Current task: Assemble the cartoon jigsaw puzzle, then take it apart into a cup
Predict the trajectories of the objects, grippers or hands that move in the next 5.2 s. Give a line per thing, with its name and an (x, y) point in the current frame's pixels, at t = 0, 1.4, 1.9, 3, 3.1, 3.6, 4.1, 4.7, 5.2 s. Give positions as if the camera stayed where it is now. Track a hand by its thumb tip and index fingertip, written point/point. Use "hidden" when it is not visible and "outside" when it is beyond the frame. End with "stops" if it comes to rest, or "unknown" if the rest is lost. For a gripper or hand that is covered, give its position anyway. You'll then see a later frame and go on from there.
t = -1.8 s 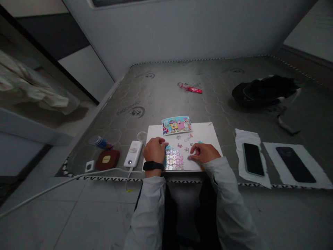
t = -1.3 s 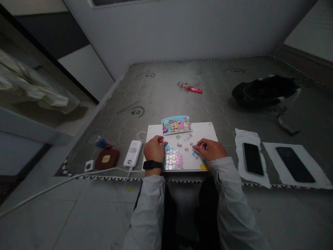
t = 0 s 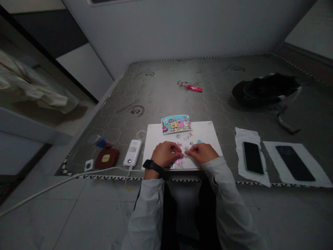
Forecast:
left hand: (182, 155)/(180, 153) (179, 155)/(180, 154) (178, 156)/(180, 154) (179, 156)/(180, 154) (179, 156)/(180, 154) (179, 156)/(180, 154) (179, 156)/(179, 154) (165, 144)/(165, 144) (166, 152)/(159, 153)
right hand: (185, 152)/(188, 155) (187, 149)/(193, 154) (191, 153)/(195, 152) (188, 155)/(188, 153) (187, 156)/(187, 153) (189, 153)/(190, 152) (194, 161)/(198, 160) (205, 150)/(208, 151) (207, 151)/(210, 150)

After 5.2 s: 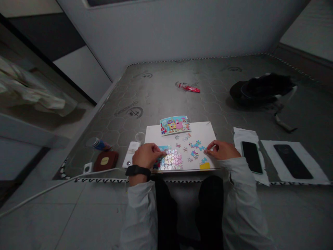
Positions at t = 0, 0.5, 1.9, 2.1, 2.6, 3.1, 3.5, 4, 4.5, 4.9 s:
left hand: (165, 153)/(158, 155) (158, 157)/(151, 160) (157, 145)/(154, 149) stops
right hand: (206, 151)/(209, 151) (206, 151)/(209, 151) (191, 157)/(193, 153) (188, 150)/(191, 147) (182, 147)/(180, 146) (188, 145)/(185, 145) (182, 149)/(182, 147) (184, 150)/(182, 147) (185, 151)/(183, 149) (183, 152)/(182, 152)

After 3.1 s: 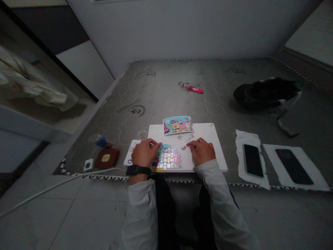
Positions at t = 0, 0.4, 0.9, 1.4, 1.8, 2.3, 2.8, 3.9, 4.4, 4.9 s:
pink puzzle piece: (184, 148) (184, 149) (185, 149) (185, 150) (184, 153) (193, 164) stops
left hand: (160, 143)/(157, 147) (161, 143)/(157, 147) (161, 143)/(157, 147) (161, 143)/(158, 147) (161, 143)/(157, 147) (161, 143)/(158, 147) (162, 143)/(158, 147) (176, 145)/(171, 148) (173, 144)/(169, 147) (164, 143)/(160, 147)
right hand: (191, 146)/(187, 145) (185, 149)/(184, 147) (186, 151)/(185, 147) (188, 152)/(186, 149) (186, 153)/(184, 152) (193, 163)/(197, 163) (193, 164)/(197, 165) (211, 154)/(212, 149) stops

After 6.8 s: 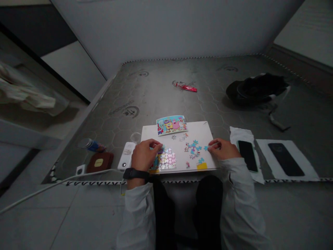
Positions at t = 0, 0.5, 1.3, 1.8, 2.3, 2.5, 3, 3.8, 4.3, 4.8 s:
blue patterned puzzle piece: (199, 148) (199, 148) (199, 148) (198, 147) (198, 148) (187, 142) (174, 145) (167, 147) (167, 147) hidden
right hand: (210, 148)/(210, 146) (204, 147)/(205, 145) (204, 149)/(205, 148) (201, 150)/(200, 146) (198, 148)/(199, 146) (188, 144)/(187, 140) (175, 145)/(175, 146) (169, 146)/(171, 148) (174, 144)/(175, 143) (204, 140)/(206, 141)

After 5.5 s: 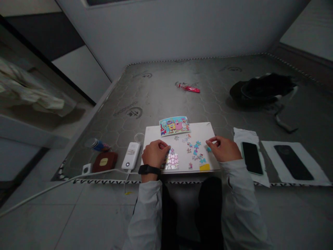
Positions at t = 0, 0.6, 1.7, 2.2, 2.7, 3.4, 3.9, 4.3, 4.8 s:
white and purple puzzle piece: (189, 151) (189, 151) (188, 146) (188, 147) (185, 141) stops
left hand: (169, 147)/(166, 148) (167, 144)/(165, 146) (168, 144)/(166, 146) (169, 143)/(167, 145) (178, 145)/(176, 140) (181, 146)/(180, 139) (182, 145)/(180, 140) (181, 145)/(178, 144) (180, 146)/(180, 141)
right hand: (207, 142)/(209, 143) (193, 146)/(194, 146) (190, 147)/(190, 146) (188, 148)/(191, 148) (184, 142)/(187, 144) (184, 142)/(181, 144) (183, 142)/(182, 146) stops

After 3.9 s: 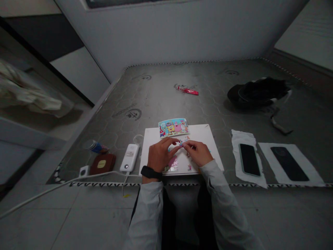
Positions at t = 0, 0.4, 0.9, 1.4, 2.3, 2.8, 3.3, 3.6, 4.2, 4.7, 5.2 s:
white and purple puzzle piece: (182, 144) (183, 144) (184, 143) (183, 143) (183, 144) (187, 147) stops
left hand: (181, 147)/(179, 142) (180, 147)/(178, 145) (180, 148)/(179, 143) (180, 148)/(177, 144) (182, 151)/(178, 147) (179, 148)/(177, 148) (177, 145)/(175, 146) (175, 145)/(172, 146) (178, 147)/(176, 146) (186, 150)/(187, 149) (186, 150)/(187, 148)
right hand: (183, 144)/(181, 147) (184, 142)/(183, 146) (184, 142)/(183, 146) (183, 142)/(183, 146) (182, 143)/(182, 146) (189, 144)/(189, 147) (187, 155)/(190, 152) (186, 156)/(186, 154) (193, 147)/(192, 146) (190, 146)/(189, 146) (191, 145)/(190, 146)

